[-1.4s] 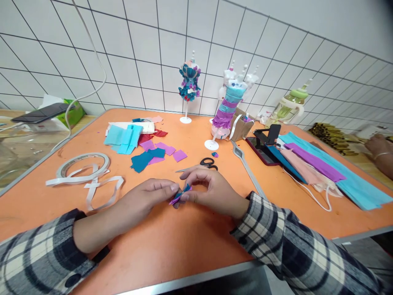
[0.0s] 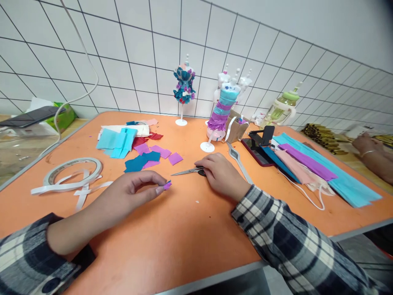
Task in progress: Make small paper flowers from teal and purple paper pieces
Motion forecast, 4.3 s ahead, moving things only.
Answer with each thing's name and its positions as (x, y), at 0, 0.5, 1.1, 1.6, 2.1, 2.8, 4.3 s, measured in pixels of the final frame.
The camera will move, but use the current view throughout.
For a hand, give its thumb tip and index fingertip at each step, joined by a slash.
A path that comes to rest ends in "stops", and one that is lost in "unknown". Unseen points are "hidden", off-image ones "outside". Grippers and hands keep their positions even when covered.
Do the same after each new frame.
small folded teal and purple paper piece: (167, 185) (165, 174) (174, 192) (174, 189) (176, 191) (167, 187) (158, 185)
black-handled scissors: (193, 170) (198, 164) (171, 184) (183, 172) (183, 174) (190, 177) (180, 196)
left hand: (170, 190)/(169, 190) (164, 178)/(166, 178) (179, 191)/(174, 202) (177, 193)/(172, 200) (176, 193)/(173, 201) (168, 188)/(167, 188) (157, 189)/(154, 196)
right hand: (202, 169)/(193, 167) (206, 178)/(201, 172) (181, 195)/(172, 179) (178, 192)/(179, 175) (175, 196)/(181, 175) (174, 198)/(174, 179) (171, 231)/(176, 216)

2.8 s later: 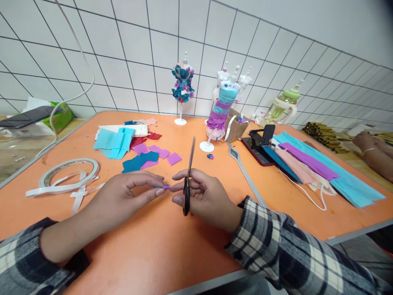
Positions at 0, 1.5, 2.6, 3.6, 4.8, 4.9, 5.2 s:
small folded teal and purple paper piece: (166, 188) (157, 186) (156, 184) (158, 182) (168, 213) (166, 212) (176, 180)
black-handled scissors: (189, 179) (178, 198) (178, 198) (179, 199) (188, 174) stops
left hand: (166, 189)/(166, 189) (155, 191)/(151, 197) (155, 189)/(155, 192) (160, 187)/(154, 193) (173, 209)/(169, 222) (171, 201)/(172, 218) (174, 190)/(176, 181)
right hand: (172, 200)/(172, 180) (169, 234)/(175, 218) (171, 232)/(176, 218) (173, 225)/(179, 217) (170, 211)/(172, 212) (173, 210)/(176, 211) (179, 185)/(182, 188)

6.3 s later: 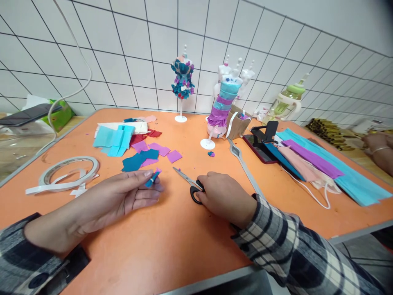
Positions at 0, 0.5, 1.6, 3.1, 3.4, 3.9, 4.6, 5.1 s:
small folded teal and purple paper piece: (154, 178) (166, 210) (151, 166) (158, 177) (161, 178) (160, 177) (161, 180) (161, 181)
black-handled scissors: (192, 184) (183, 178) (177, 196) (172, 201) (175, 200) (171, 196) stops
left hand: (155, 176)/(157, 176) (175, 201)/(171, 212) (147, 170)/(146, 173) (158, 177)/(156, 184) (159, 181)/(158, 187) (158, 179)/(155, 188) (157, 184)/(156, 192) (160, 185)/(159, 191)
right hand: (199, 191)/(202, 190) (167, 205)/(179, 178) (168, 218)/(174, 207) (158, 226)/(171, 217) (158, 225)/(170, 216) (159, 227)/(170, 214) (158, 223)/(170, 216) (160, 220)/(169, 213)

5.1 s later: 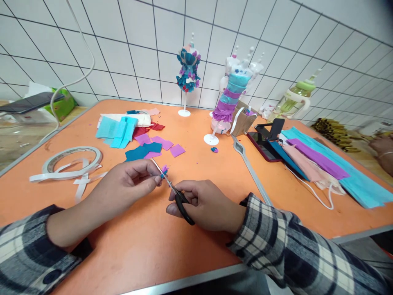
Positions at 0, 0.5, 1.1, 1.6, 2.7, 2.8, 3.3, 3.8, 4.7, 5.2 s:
small folded teal and purple paper piece: (163, 174) (161, 168) (173, 180) (175, 184) (176, 182) (175, 182) (174, 190) (171, 191) (173, 181) (172, 184)
black-handled scissors: (175, 191) (197, 170) (186, 164) stops
left hand: (163, 177)/(162, 183) (164, 168)/(165, 170) (178, 184)/(175, 192) (177, 185)/(176, 193) (171, 180)/(176, 181) (172, 179)/(177, 178) (168, 186)/(169, 192) (169, 187)/(168, 193) (168, 173)/(165, 189) (171, 186)/(172, 189)
right hand: (162, 213)/(171, 206) (195, 179)/(201, 170) (183, 177)/(180, 175) (173, 186)/(179, 183) (176, 183)/(182, 183) (176, 183)/(181, 183) (174, 188)/(178, 188) (171, 190)/(174, 183) (181, 185)/(179, 190) (176, 195)/(173, 197)

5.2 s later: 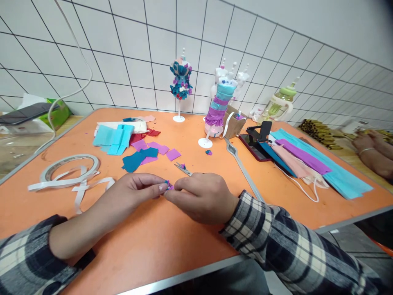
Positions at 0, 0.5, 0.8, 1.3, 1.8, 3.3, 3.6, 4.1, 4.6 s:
small folded teal and purple paper piece: (169, 186) (172, 194) (172, 193) (170, 187) (172, 195) (171, 199) (173, 198) (173, 198) (175, 200)
left hand: (168, 188)/(170, 191) (173, 193)/(172, 200) (173, 192)/(172, 198) (168, 186)/(168, 192) (173, 192)/(174, 198) (171, 191)/(170, 196) (172, 190)/(171, 196) (173, 192)/(172, 196) (167, 197)/(168, 198)
right hand: (173, 195)/(170, 198) (172, 191)/(173, 191) (173, 189)/(174, 187) (172, 184)/(177, 187) (169, 194)/(174, 191) (173, 198)/(175, 199) (176, 197)/(177, 197) (175, 197)/(176, 197) (182, 198)/(181, 200)

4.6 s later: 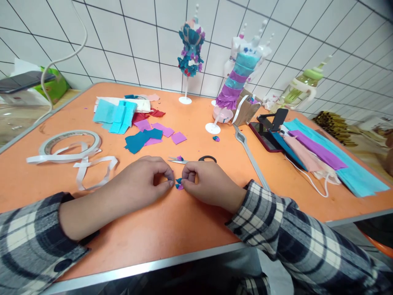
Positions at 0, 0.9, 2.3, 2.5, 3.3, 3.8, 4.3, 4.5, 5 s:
left hand: (171, 180)/(172, 182) (176, 187)/(178, 188) (175, 185)/(177, 188) (175, 187)/(176, 187) (174, 185)/(176, 188) (173, 186)/(175, 189) (174, 185)/(174, 189) (175, 185)/(175, 189) (174, 178)/(174, 183)

